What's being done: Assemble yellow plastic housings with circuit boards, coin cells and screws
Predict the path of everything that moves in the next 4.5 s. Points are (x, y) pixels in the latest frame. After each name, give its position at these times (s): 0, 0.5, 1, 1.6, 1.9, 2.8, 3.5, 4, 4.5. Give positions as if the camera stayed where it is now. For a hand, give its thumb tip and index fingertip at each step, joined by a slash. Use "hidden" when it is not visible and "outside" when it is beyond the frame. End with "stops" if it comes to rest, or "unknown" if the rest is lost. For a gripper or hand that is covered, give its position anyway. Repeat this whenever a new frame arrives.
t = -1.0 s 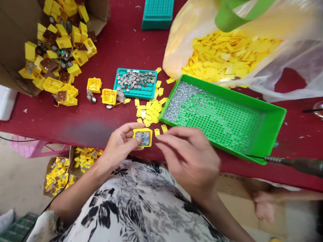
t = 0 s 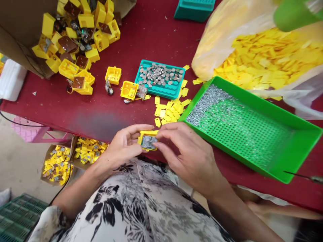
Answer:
small grey and brown circuit board: (149, 142) (151, 141) (155, 141) (157, 143) (153, 153) (155, 146) (154, 143) stops
left hand: (148, 149)/(155, 129) (151, 156)/(154, 130) (157, 151)/(156, 131) (157, 152)/(155, 129) (155, 152)/(155, 127) (157, 154)/(158, 128) (157, 150)/(154, 129) (156, 152)/(154, 127) (155, 154)/(155, 126)
right hand: (157, 140)/(156, 140) (159, 139)/(160, 141) (163, 140)/(162, 140) (165, 144)/(166, 145) (166, 159)/(160, 160) (166, 144)/(162, 146) (164, 142)/(161, 143) (164, 142)/(157, 143) (164, 140)/(155, 144)

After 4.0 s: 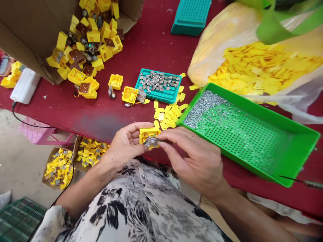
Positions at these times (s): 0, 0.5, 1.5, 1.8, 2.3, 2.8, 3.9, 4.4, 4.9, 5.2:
small grey and brown circuit board: (151, 142) (151, 141) (156, 141) (153, 152) (152, 155) (153, 143) (152, 136) (153, 139) (151, 142) (148, 141)
left hand: (154, 150)/(153, 127) (153, 152)/(153, 126) (151, 144)/(152, 124) (155, 147)/(153, 127) (161, 148)/(155, 130) (152, 142)/(157, 127) (155, 149)/(154, 125) (154, 150)/(153, 126) (153, 155)/(154, 126) (153, 148)/(154, 126)
right hand: (161, 140)/(154, 141) (161, 139)/(153, 142) (163, 141)/(162, 140) (165, 153)/(160, 156) (164, 158)/(157, 158) (161, 143)/(157, 143) (160, 134)/(158, 134) (161, 137)/(158, 139) (158, 138)/(152, 140) (157, 137)/(153, 141)

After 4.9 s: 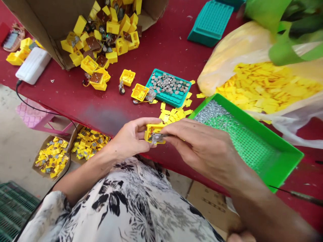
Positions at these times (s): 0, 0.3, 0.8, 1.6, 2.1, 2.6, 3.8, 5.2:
yellow plastic housing: (154, 133) (154, 134) (155, 132) (153, 130) (149, 135) (147, 133) (159, 139) (156, 137)
small grey and brown circuit board: (157, 138) (155, 137) (163, 148) (173, 135) (164, 134) (156, 126) (165, 148) (157, 138)
left hand: (158, 151)/(162, 124) (159, 143)/(162, 123) (155, 139)/(157, 122) (155, 137)/(155, 121) (148, 140)/(154, 125) (146, 136)/(151, 123) (160, 149)/(169, 130) (164, 138)/(164, 125)
right hand: (166, 135)/(159, 136) (165, 133)/(160, 137) (172, 148)/(169, 149) (178, 137)/(172, 131) (173, 134)/(164, 128) (163, 132)/(159, 130) (175, 150)/(170, 148) (170, 137)/(164, 133)

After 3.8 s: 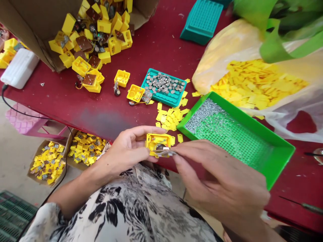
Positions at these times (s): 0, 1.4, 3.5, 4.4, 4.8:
yellow plastic housing: (158, 144) (156, 142) (178, 133) (189, 133) (187, 133)
small grey and brown circuit board: (165, 153) (156, 142) (178, 134) (189, 133) (187, 133)
left hand: (160, 154)/(168, 134) (163, 142)/(162, 127) (186, 133)/(182, 122) (193, 131)/(190, 121) (191, 130)/(189, 120)
right hand: (176, 155)/(171, 154) (170, 140)/(164, 137) unknown

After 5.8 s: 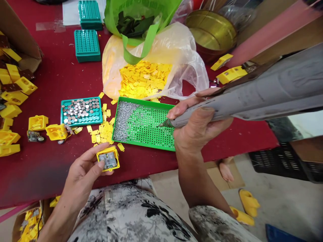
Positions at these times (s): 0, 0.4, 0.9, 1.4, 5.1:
yellow plastic housing: (108, 159) (109, 160) (109, 160) (108, 161) (131, 184)
small grey and brown circuit board: (108, 160) (109, 161) (109, 161) (108, 161) (131, 184)
left hand: (107, 159)/(107, 145) (107, 160)/(108, 146) (107, 160)/(108, 146) (106, 160)/(107, 145) (128, 186)/(140, 169)

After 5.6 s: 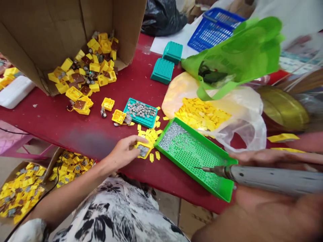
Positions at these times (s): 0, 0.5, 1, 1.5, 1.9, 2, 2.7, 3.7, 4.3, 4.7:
yellow plastic housing: (143, 151) (119, 142) (119, 140) (112, 137) (114, 138) (115, 137) (119, 132) (120, 143) (105, 137) (108, 138)
small grey and brown circuit board: (143, 151) (117, 140) hidden hidden hidden hidden hidden hidden hidden hidden
silver coin cell: hidden hidden hidden hidden hidden hidden (125, 130) (121, 130) (122, 132) (112, 135)
left hand: (142, 153)/(148, 144) (125, 139)/(124, 134) (120, 135)/(123, 130) (111, 131)/(117, 128) (117, 134)/(120, 129) (118, 133)/(121, 128) (119, 128)/(121, 124) (122, 135)/(127, 140) (102, 133)/(109, 129) (109, 134)/(112, 130)

